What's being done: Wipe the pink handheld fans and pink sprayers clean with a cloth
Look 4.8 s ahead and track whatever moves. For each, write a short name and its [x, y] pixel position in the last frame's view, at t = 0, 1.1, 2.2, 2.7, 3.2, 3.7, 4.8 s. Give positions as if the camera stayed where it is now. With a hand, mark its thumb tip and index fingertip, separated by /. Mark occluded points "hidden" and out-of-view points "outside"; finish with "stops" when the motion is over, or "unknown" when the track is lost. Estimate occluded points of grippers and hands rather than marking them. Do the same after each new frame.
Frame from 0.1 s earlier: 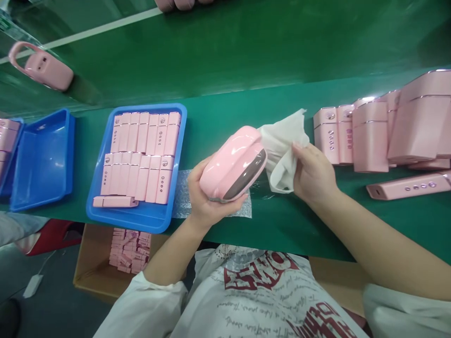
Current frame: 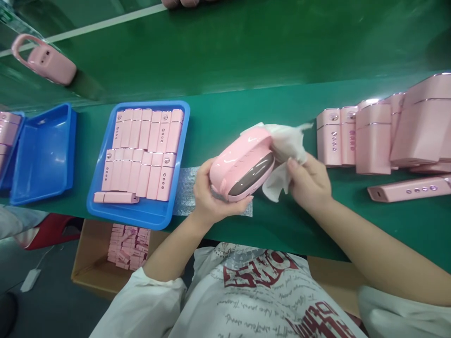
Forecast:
pink handled device with dark panel: [243, 164] [244, 163] [243, 155] [228, 131] [232, 28] [229, 42] [255, 33]
white cloth: [285, 155] [283, 174] [238, 184] [401, 190] [427, 193] [297, 96] hidden
pink rectangular sprayer: [421, 122] [421, 122] [421, 122] [427, 120] [445, 98] [269, 50] [301, 32]
left hand: [252, 199]/[221, 161] [232, 182]/[232, 154] [210, 161]/[246, 165] [244, 155]/[217, 124] [245, 61]/[218, 31] [240, 72]/[215, 47] [259, 67]/[243, 28]
right hand: [287, 158]/[271, 151] [255, 209]/[247, 203] [238, 210]/[233, 208] [440, 126]/outside [431, 121]/[421, 129] [267, 64]/[279, 66] unknown

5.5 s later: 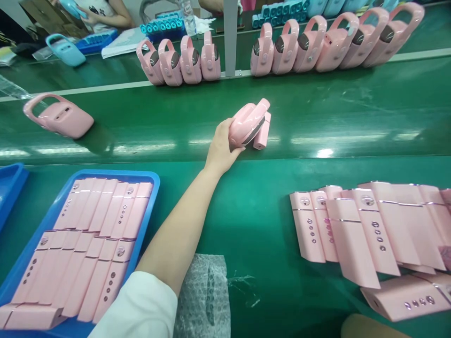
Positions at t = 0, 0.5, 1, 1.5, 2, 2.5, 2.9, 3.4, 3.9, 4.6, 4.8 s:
pink handled device with dark panel: [248, 124] [245, 119] hidden hidden hidden hidden hidden hidden hidden outside outside
white cloth: hidden hidden hidden hidden hidden [297, 174] [286, 175] [290, 258] hidden outside outside
pink rectangular sprayer: [262, 132] [262, 132] hidden hidden hidden [289, 123] [274, 136] [264, 208] [275, 213] stops

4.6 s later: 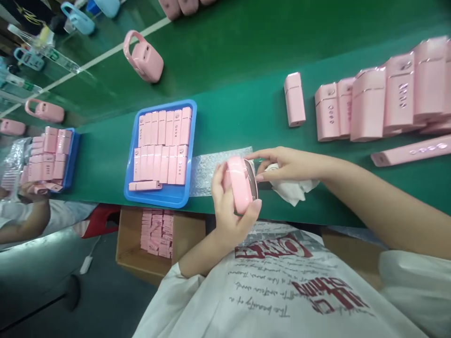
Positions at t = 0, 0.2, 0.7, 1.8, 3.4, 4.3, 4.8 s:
pink handled device with dark panel: [241, 184] [246, 180] [237, 175] [245, 186] [257, 172] [256, 166] [246, 146]
white cloth: [290, 188] [292, 186] [295, 174] [277, 212] hidden hidden [287, 159]
left hand: [261, 204]/[250, 175] [271, 210]/[263, 182] [232, 195]/[227, 192] [234, 164]/[252, 161] [249, 195]/[238, 156] [258, 196]/[236, 155] [242, 142]/[223, 121]
right hand: [256, 178]/[241, 161] [260, 174]/[241, 161] [268, 166]/[251, 156] [250, 215]/[275, 218] [269, 189]/[263, 171] [261, 187]/[249, 154] [247, 136]/[257, 118]

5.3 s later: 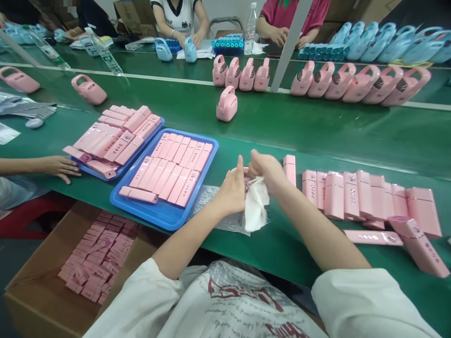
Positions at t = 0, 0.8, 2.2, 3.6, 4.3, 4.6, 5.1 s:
pink handled device with dark panel: [248, 180] [247, 186] [258, 223] [274, 243] [248, 215] [260, 193] [274, 157]
white cloth: [256, 205] [248, 200] [243, 174] hidden [285, 242] [324, 241] [309, 214]
pink handled device with dark panel: [227, 104] [227, 104] [224, 156] [234, 144] stops
left hand: [260, 201]/[246, 155] [250, 196]/[235, 161] [252, 242]/[264, 200] [260, 235]/[268, 221] [261, 241]/[259, 227] [283, 237]/[272, 220] [307, 176]/[290, 167]
right hand: [264, 136]/[274, 165] [234, 156]/[246, 170] [226, 150]/[220, 134] [262, 241]/[263, 215] [270, 244]/[270, 208] [289, 206]/[291, 190] [284, 182]/[287, 165]

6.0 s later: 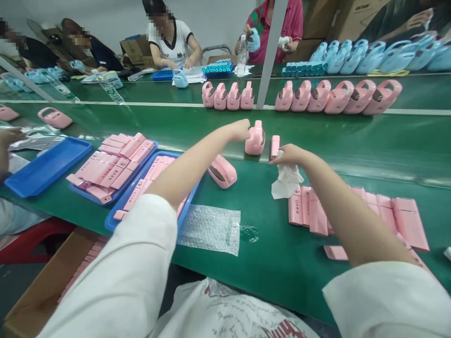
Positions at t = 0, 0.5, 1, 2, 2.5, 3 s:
pink handled device with dark panel: [255, 139] [280, 133] stops
white cloth: [286, 181] [308, 184] [243, 219] [315, 292] hidden outside
pink rectangular sprayer: [275, 146] [284, 173] stops
pink handled device with dark panel: [223, 172] [218, 183] [231, 223] hidden hidden [237, 217]
left hand: [244, 140]/[249, 134] [226, 172]/[213, 174] [242, 207]/[234, 208] unknown
right hand: [272, 164]/[277, 158] [303, 158]/[313, 174] [236, 233]/[237, 205] [324, 296]/[315, 287] unknown

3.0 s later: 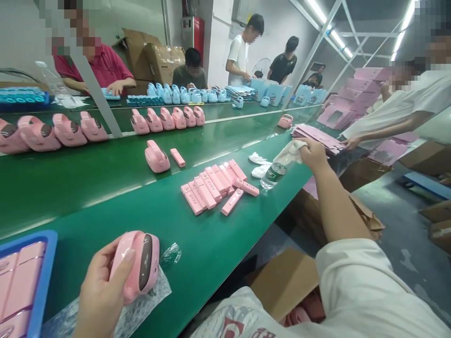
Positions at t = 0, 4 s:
white cloth: [291, 152] [188, 215]
left hand: [134, 245]/[128, 238] [139, 253]/[133, 240]
right hand: [299, 146]/[291, 143] [183, 205]/[189, 213]

